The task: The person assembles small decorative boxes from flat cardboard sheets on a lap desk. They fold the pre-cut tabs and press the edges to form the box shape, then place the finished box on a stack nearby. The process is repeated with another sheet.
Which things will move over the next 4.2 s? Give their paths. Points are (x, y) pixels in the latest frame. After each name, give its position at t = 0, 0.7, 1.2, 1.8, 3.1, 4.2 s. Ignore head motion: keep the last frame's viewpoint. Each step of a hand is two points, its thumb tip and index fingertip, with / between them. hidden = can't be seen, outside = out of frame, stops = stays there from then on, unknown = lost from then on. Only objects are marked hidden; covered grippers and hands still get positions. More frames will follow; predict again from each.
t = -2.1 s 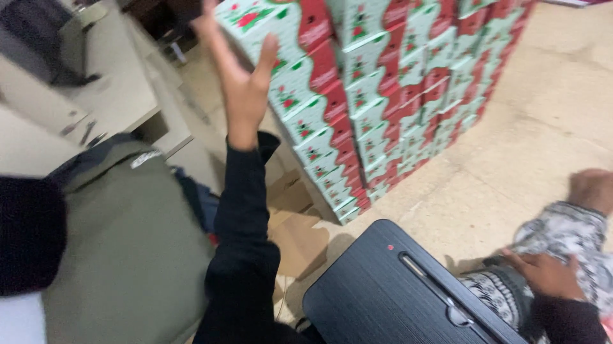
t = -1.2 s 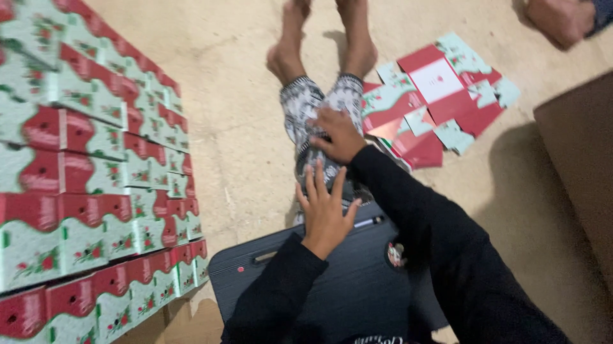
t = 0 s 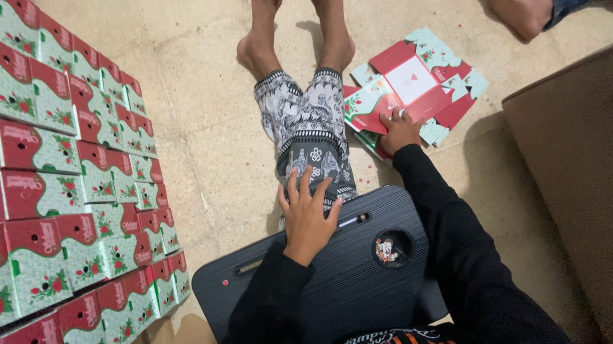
flat die-cut floral cardboard box sheet: (409, 84) (450, 55) (406, 314) outside outside outside
left hand: (341, 199)/(329, 183) (347, 203)/(336, 211) (343, 218)/(330, 195) (218, 299)/(228, 297) (363, 342)/(344, 318) (367, 327)/(338, 300)
right hand: (386, 137)/(380, 115) (454, 77)/(449, 83) (410, 210)/(378, 225) (403, 310)/(395, 287) outside/(369, 336) outside/(364, 324)

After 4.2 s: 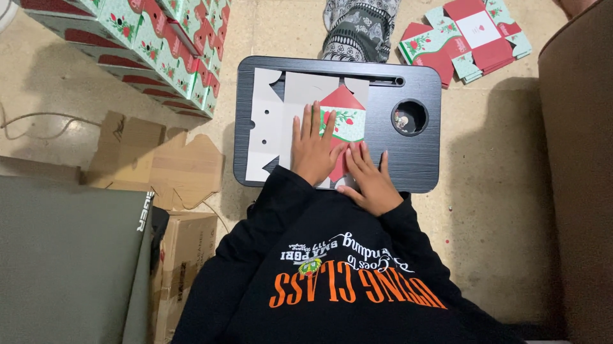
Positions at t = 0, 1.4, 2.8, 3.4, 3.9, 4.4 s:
flat die-cut floral cardboard box sheet: (306, 129) (309, 128) (321, 133) (309, 131) (304, 131) (309, 138)
left hand: (347, 144)/(333, 112) (347, 142)/(335, 112) (333, 144)/(297, 100) (313, 133)/(267, 94) (302, 133)/(252, 91) (289, 135)/(254, 90)
right hand: (336, 190)/(344, 151) (347, 132)/(357, 103) (353, 164)/(375, 127) (339, 164)/(341, 128) (329, 163)/(330, 129) (322, 181)/(323, 148)

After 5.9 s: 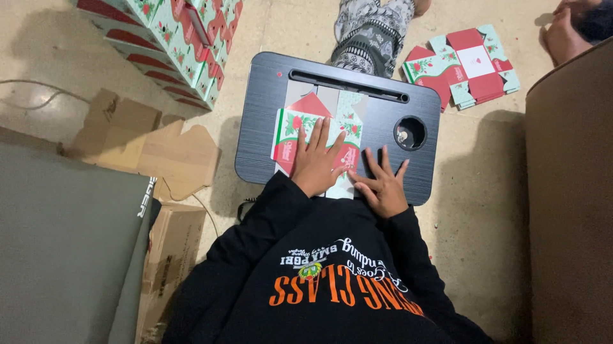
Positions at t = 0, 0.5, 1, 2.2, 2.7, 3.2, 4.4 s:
flat die-cut floral cardboard box sheet: (320, 140) (321, 139) (321, 139) (320, 141) (319, 141) (320, 141) (350, 194)
left hand: (348, 169)/(344, 133) (349, 167)/(345, 132) (349, 166)/(345, 131) (316, 144)/(288, 106) (325, 155)/(300, 111) (334, 155)/(309, 115) (352, 235)/(356, 137)
right hand: (355, 186)/(347, 173) (363, 166)/(357, 156) (366, 141)/(359, 131) (344, 184)/(351, 159) (339, 205)/(343, 173) (340, 205)/(342, 172) (346, 215)/(336, 204)

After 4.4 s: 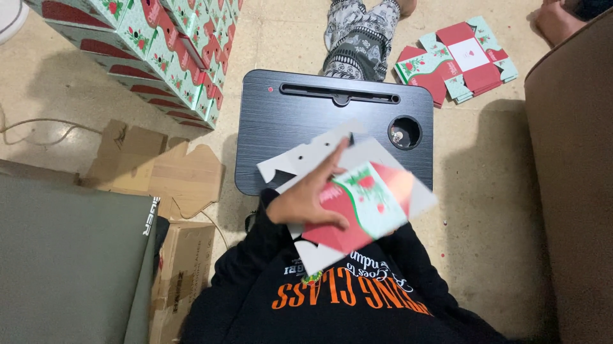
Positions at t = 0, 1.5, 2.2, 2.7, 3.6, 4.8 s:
flat die-cut floral cardboard box sheet: (347, 196) (320, 144) (299, 143) (299, 141) (297, 141) (305, 128)
left hand: (349, 236)/(345, 140) (303, 165)/(314, 154) (353, 180)/(345, 143) (354, 177)/(345, 141) (355, 177)/(346, 142) (342, 183)/(363, 156)
right hand: (347, 217)/(337, 207) (360, 151)/(386, 123) (358, 181)/(354, 168) (359, 155)/(354, 143) (359, 170)/(355, 158) (354, 190)/(364, 158)

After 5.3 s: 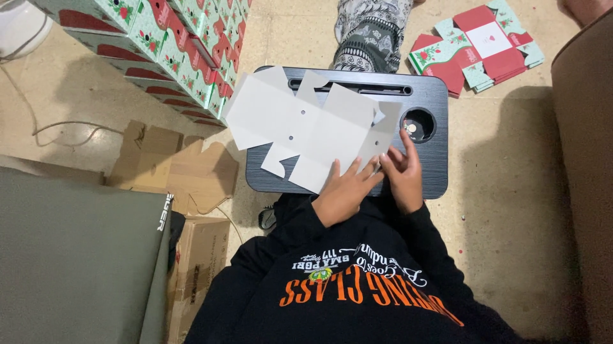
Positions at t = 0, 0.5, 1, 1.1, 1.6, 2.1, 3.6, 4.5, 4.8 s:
flat die-cut floral cardboard box sheet: (314, 129) (291, 141) (344, 114) (342, 113) (338, 107) (330, 108) (354, 104) stops
left hand: (352, 201)/(386, 172) (356, 196)/(378, 171) (349, 196)/(374, 192) (347, 193)/(372, 193) (322, 175)/(347, 178) (310, 168)/(334, 158) (361, 173)/(366, 146) (362, 172)/(363, 142) (362, 170)/(362, 142)
right hand: (382, 158)/(404, 129) (373, 143)/(376, 115) (395, 164)/(424, 144) (393, 163)/(417, 140) (383, 168)/(384, 152) (367, 179)/(367, 160) (366, 194)/(358, 171) (376, 198)/(364, 178) (376, 202)/(364, 181)

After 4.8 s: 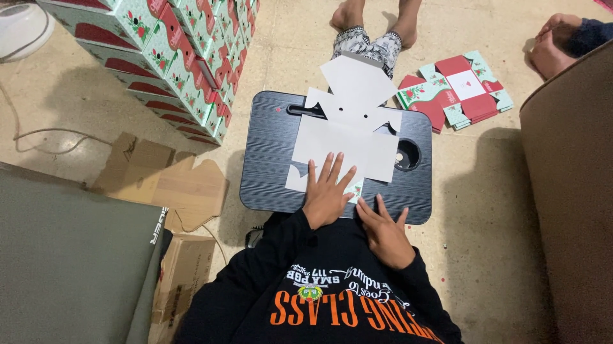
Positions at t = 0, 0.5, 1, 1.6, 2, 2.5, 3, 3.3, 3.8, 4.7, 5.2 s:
flat die-cut floral cardboard box sheet: (346, 132) (346, 131) (343, 134) (345, 136) (351, 140) (353, 143) (352, 142) (352, 143) (351, 139) (352, 138) (348, 133)
left hand: (354, 195)/(355, 168) (354, 195)/(355, 168) (348, 193)/(348, 164) (351, 195)/(348, 169) (345, 200)/(348, 173) (347, 205)/(350, 175) (346, 205)/(349, 170) (347, 206)/(349, 163) (347, 205)/(352, 175) (347, 203)/(352, 175) (354, 198)/(370, 175)
right hand: (366, 226)/(356, 205) (364, 221)/(356, 199) (377, 219)/(372, 198) (373, 218)/(378, 189) (368, 220)/(376, 188) (367, 220)/(375, 185) (349, 216)/(371, 173) (344, 215)/(358, 175) (353, 210)/(352, 182) (356, 188)/(363, 158) (340, 191)/(341, 164)

